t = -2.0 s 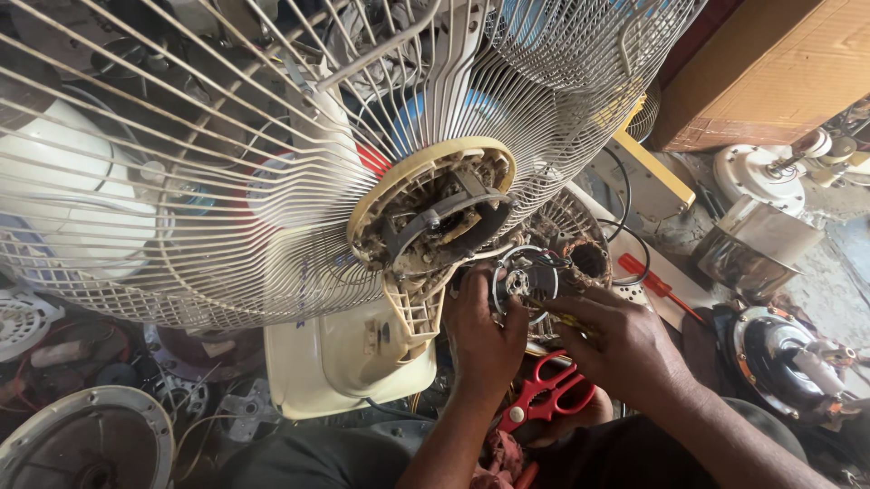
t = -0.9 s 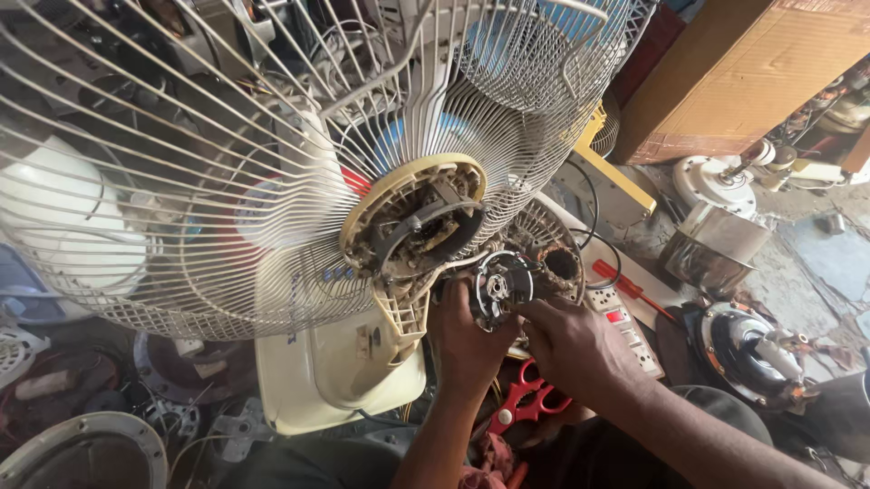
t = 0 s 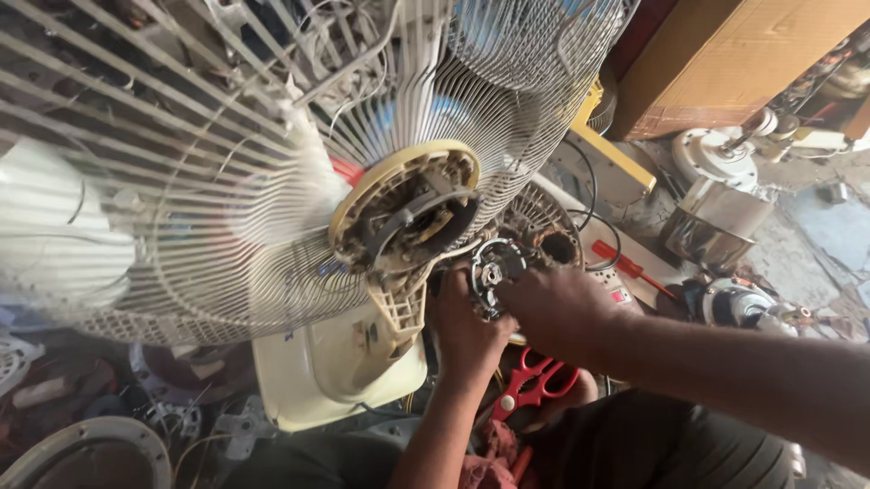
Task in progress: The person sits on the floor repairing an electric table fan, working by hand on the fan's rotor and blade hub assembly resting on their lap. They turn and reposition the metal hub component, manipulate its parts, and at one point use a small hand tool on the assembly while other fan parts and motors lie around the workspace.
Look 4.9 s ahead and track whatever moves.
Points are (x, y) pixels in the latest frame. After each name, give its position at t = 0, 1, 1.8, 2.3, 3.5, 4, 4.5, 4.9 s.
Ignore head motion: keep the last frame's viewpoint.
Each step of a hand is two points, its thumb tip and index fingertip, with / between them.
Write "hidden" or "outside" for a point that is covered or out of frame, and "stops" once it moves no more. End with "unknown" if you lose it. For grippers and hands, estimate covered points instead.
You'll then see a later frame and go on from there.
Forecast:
right hand: (522, 311)/(518, 302) (528, 321)/(512, 292) (521, 319)/(513, 298) (534, 314)/(525, 288) (522, 308)/(509, 287) (526, 313)/(509, 291) (519, 311)/(508, 292) (512, 304)/(500, 289)

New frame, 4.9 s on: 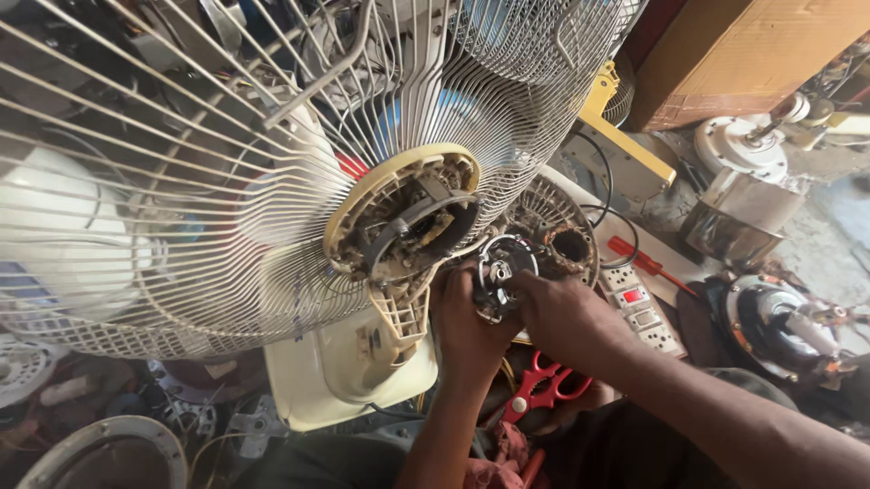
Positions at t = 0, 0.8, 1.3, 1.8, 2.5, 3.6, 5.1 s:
right hand: (524, 302)/(512, 287) (525, 310)/(510, 287) (528, 312)/(508, 290) (522, 315)/(527, 305) (529, 305)/(518, 279) (521, 308)/(514, 302) (532, 315)/(514, 290)

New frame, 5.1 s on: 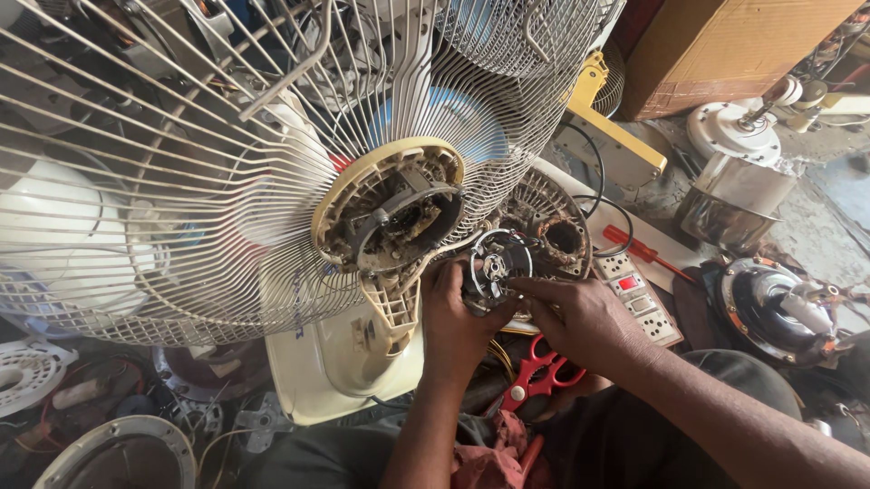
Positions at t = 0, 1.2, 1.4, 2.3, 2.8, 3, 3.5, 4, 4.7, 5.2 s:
right hand: (530, 307)/(512, 283) (545, 299)/(535, 281) (526, 303)/(510, 281) (535, 308)/(521, 286) (529, 310)/(515, 288) (520, 299)/(508, 282) (530, 308)/(520, 287) (525, 308)/(512, 287) stops

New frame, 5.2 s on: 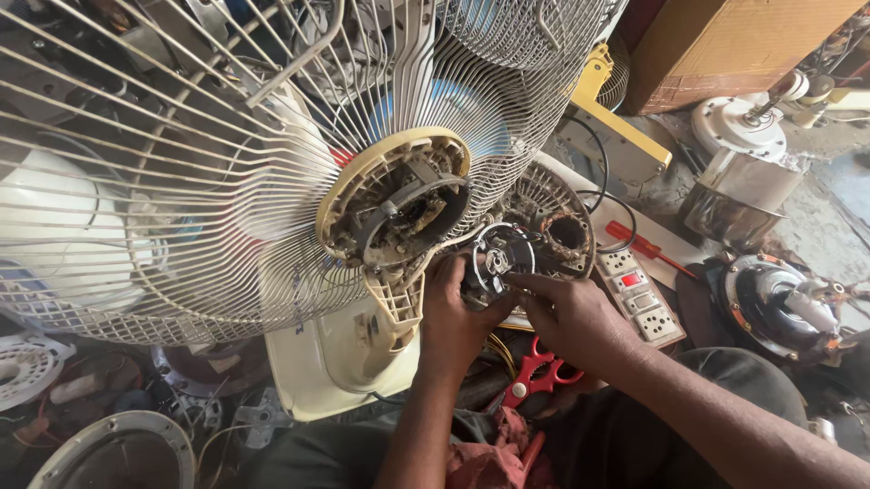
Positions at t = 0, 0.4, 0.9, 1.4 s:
right hand: (526, 305)/(512, 279) (521, 297)/(509, 284) (528, 306)/(517, 282) (519, 287)/(507, 276)

